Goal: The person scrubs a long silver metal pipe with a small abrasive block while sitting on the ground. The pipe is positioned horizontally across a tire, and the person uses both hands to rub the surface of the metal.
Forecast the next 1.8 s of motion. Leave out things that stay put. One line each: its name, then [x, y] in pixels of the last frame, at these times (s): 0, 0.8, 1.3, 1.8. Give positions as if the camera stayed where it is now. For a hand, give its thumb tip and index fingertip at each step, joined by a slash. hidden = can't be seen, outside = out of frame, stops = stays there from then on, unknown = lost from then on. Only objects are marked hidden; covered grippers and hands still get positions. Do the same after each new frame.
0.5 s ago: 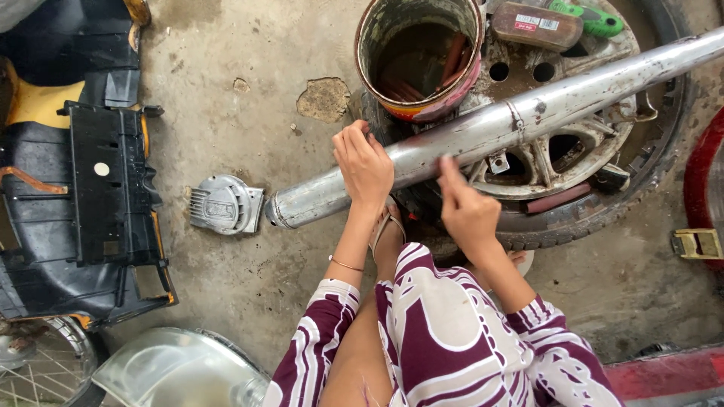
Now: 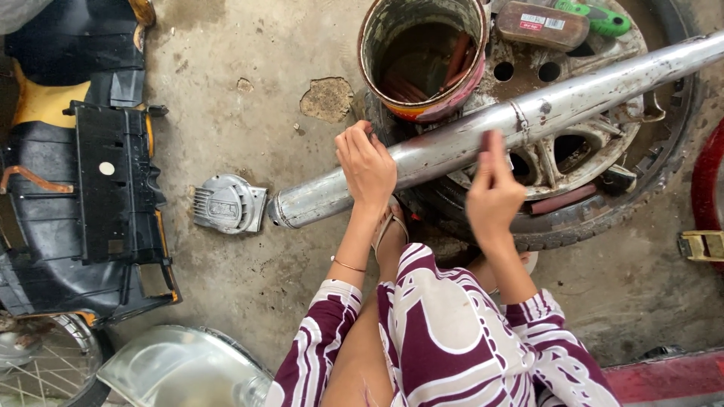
small reddish-brown abrasive block: [486, 141] [494, 138] [436, 169] [487, 128]
right hand: [482, 155]/[488, 129] [494, 151]/[491, 125] [440, 187]/[436, 165] [481, 148]/[483, 121]

